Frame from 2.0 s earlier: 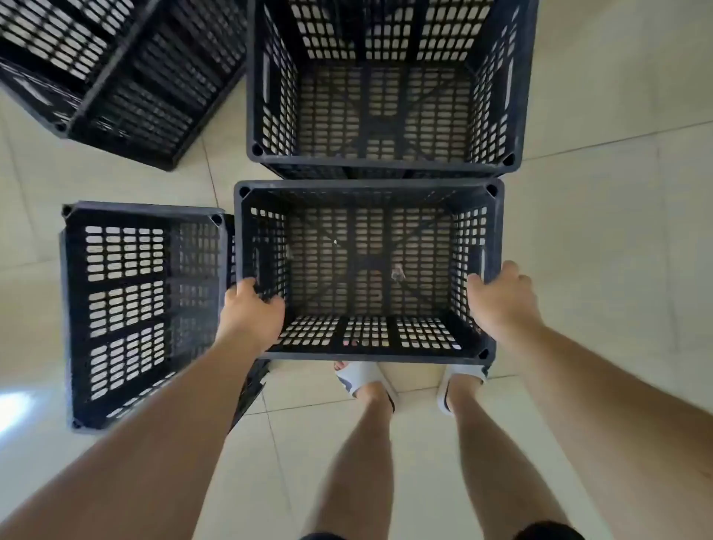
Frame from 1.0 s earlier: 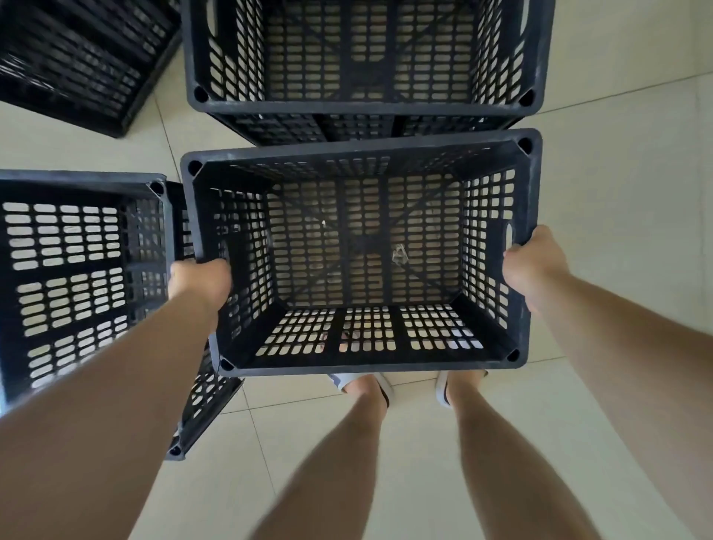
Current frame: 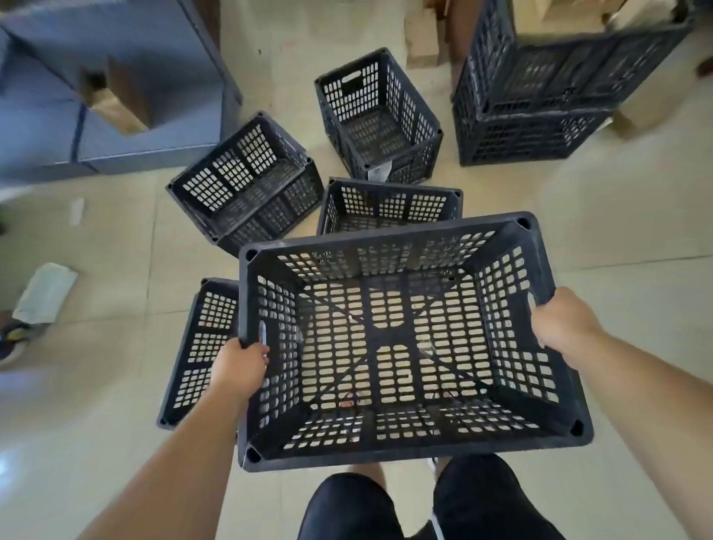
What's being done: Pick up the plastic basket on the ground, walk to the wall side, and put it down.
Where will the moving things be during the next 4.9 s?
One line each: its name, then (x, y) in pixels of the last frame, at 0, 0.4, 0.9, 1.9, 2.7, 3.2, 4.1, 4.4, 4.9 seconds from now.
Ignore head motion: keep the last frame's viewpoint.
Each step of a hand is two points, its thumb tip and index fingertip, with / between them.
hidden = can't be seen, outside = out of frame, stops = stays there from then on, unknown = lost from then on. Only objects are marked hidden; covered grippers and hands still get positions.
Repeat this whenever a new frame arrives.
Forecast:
black plastic basket: (399, 337) (404, 375) outside outside hidden hidden hidden hidden outside
left hand: (256, 350)/(264, 350) (214, 452)/(220, 443) outside unknown
right hand: (542, 309)/(548, 308) (557, 283)/(560, 274) (463, 350)/(456, 316) outside unknown

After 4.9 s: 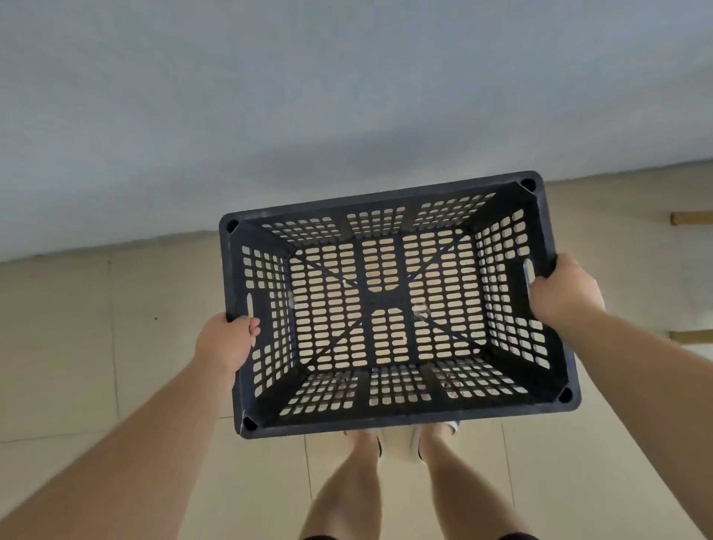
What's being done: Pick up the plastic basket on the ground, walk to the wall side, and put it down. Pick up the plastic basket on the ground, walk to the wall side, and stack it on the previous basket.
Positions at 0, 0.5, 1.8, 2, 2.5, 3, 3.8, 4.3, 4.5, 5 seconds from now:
black plastic basket: (392, 304) (385, 273) (407, 280) (407, 280) (407, 280) (407, 280) hidden hidden hidden hidden
left hand: (242, 316)/(251, 316) (276, 289)/(281, 287) (572, 418)/(506, 342) outside unknown
right hand: (541, 280)/(546, 269) (490, 262)/(499, 254) outside outside unknown

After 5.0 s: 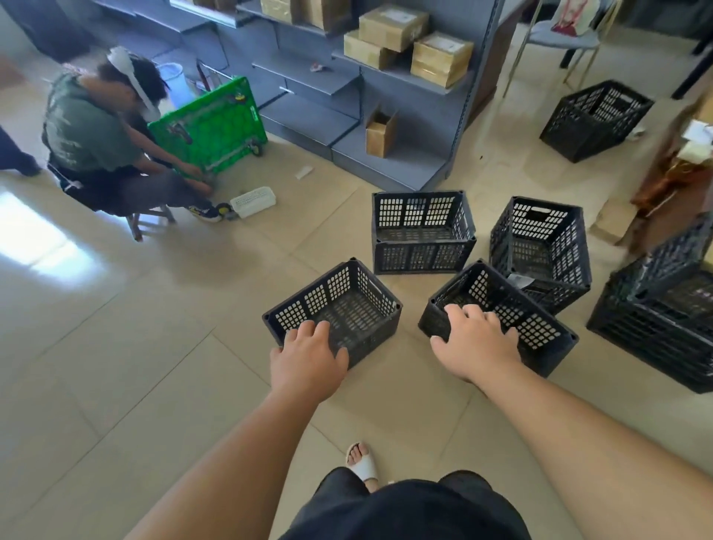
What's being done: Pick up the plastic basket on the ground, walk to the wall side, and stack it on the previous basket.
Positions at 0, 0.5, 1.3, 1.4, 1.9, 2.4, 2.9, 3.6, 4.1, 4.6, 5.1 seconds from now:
black plastic basket with chipped rim: (336, 312) (336, 312) (336, 312) (336, 312) (336, 312) (333, 324) (340, 318) (338, 285) (336, 277) (328, 331) outside
left hand: (345, 342)/(327, 319) (317, 271)/(296, 262) (293, 280)/(282, 290) (292, 286)/(282, 296) (299, 323)/(292, 327) (289, 336)/(289, 341) (289, 334)/(292, 337) (257, 294)/(263, 296) (254, 309)/(264, 318) (289, 443)/(310, 442) outside
right hand: (435, 331)/(449, 305) (387, 242)/(395, 227) (356, 233)/(363, 230) (355, 241)/(363, 237) (363, 274)/(369, 271) (371, 279)/(374, 278) (375, 270)/(378, 271) (388, 217)/(392, 219) (379, 186)/(381, 187) (331, 211)/(331, 213) (261, 424)/(256, 415)

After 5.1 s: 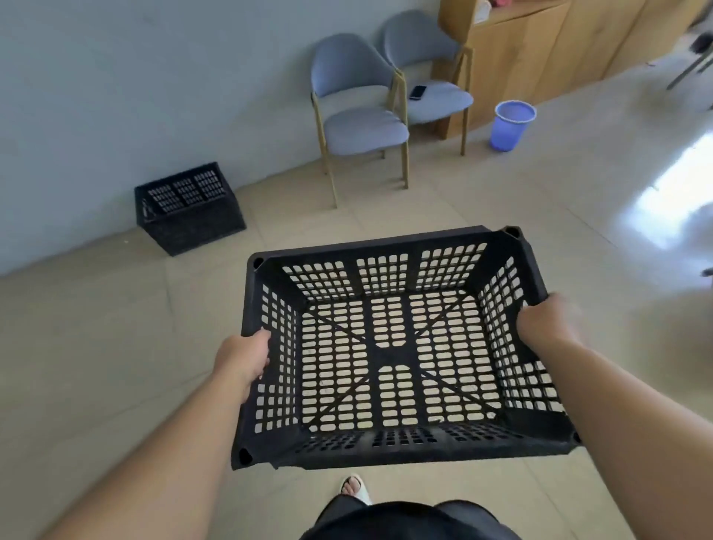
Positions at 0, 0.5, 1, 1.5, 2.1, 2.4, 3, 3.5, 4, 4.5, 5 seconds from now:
black plastic basket with chipped rim: (394, 350) (274, 296) (225, 227) (153, 185) (133, 128) (118, 113) (112, 103) (129, 111) (148, 137) (152, 146) (151, 149)
left hand: (263, 330)/(267, 350) (146, 317)/(157, 333) (107, 259)/(119, 271) (48, 204)/(59, 216) (49, 138)/(57, 150) (43, 125)/(49, 137) (52, 115)/(57, 126) (76, 123)/(79, 134) (98, 151)/(102, 158) (104, 157)/(109, 164) (102, 162)/(106, 170)
right hand: (534, 313)/(539, 313) (376, 235)/(380, 235) (302, 169)/(308, 171) (230, 141)/(240, 141) (198, 98)/(208, 100) (177, 84)/(188, 86) (163, 77)/(171, 81) (175, 89)/(182, 93) (189, 118)/(194, 121) (194, 128)/(199, 130) (194, 131)/(199, 132)

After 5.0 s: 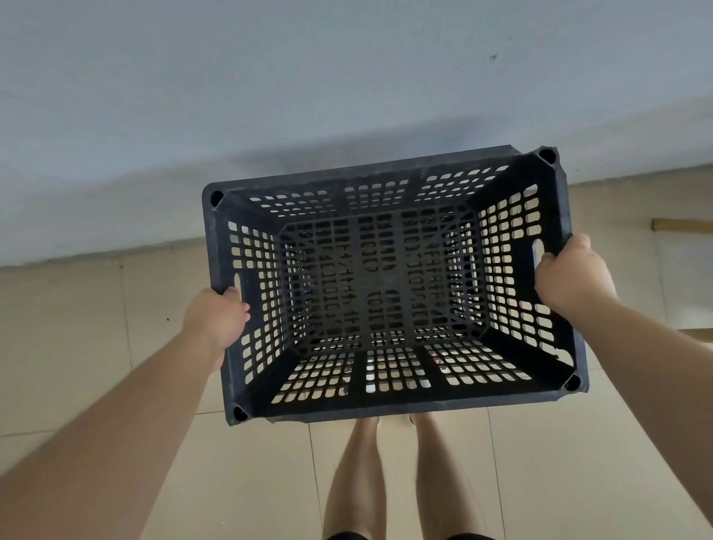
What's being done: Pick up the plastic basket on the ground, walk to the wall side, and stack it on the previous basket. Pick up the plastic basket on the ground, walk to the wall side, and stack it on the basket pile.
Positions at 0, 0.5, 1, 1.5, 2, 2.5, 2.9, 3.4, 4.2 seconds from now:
black plastic basket with chipped rim: (387, 285) (390, 289) (390, 291) (391, 287) (411, 294) (411, 294) (411, 294) (411, 294) hidden
left hand: (228, 288)/(236, 295) (229, 293)/(235, 301) (228, 289)/(231, 295) (231, 293)/(232, 296) (293, 309)/(258, 261) (589, 383)/(539, 272) outside unknown
right hand: (553, 255)/(563, 254) (551, 261)/(560, 260) (550, 267)/(557, 271) (552, 255)/(562, 254) (534, 281)/(566, 232) outside unknown

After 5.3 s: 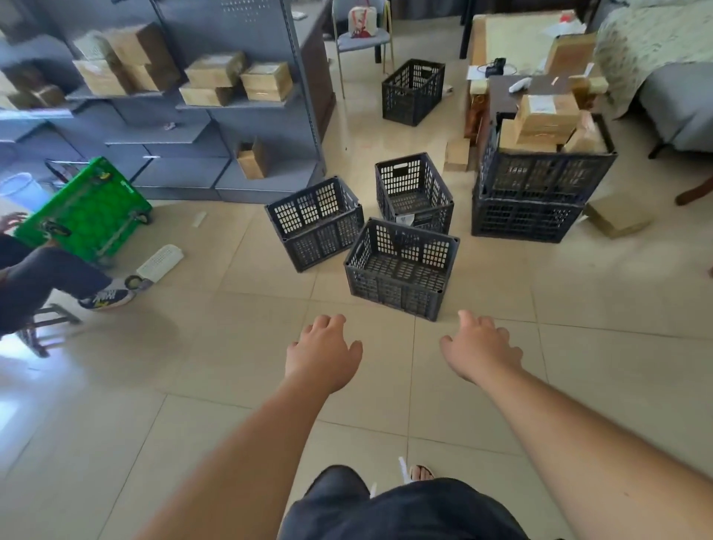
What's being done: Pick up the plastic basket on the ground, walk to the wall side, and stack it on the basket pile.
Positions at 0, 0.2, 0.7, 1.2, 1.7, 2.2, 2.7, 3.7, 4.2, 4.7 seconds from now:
black plastic basket: (401, 268) (401, 268) (401, 268) (401, 268) (401, 268) (401, 268) (400, 267) (411, 261) (437, 239) (469, 256)
left hand: (358, 338)/(343, 317) (344, 288)/(331, 275) (338, 206)/(334, 200) (368, 170)/(365, 169) (370, 180)/(368, 182) (372, 215)/(368, 216) (368, 236)/(359, 232) (374, 214)/(373, 216) (408, 169)/(405, 174) (468, 161)/(466, 167)
right hand: (447, 331)/(461, 315) (429, 286)/(443, 277) (411, 211)/(427, 210) (431, 180)/(442, 183) (432, 184)/(444, 189) (429, 226)/(440, 231) (441, 256)/(452, 258) (469, 248)/(470, 254) (510, 237)/(511, 246) (516, 274)/(515, 288)

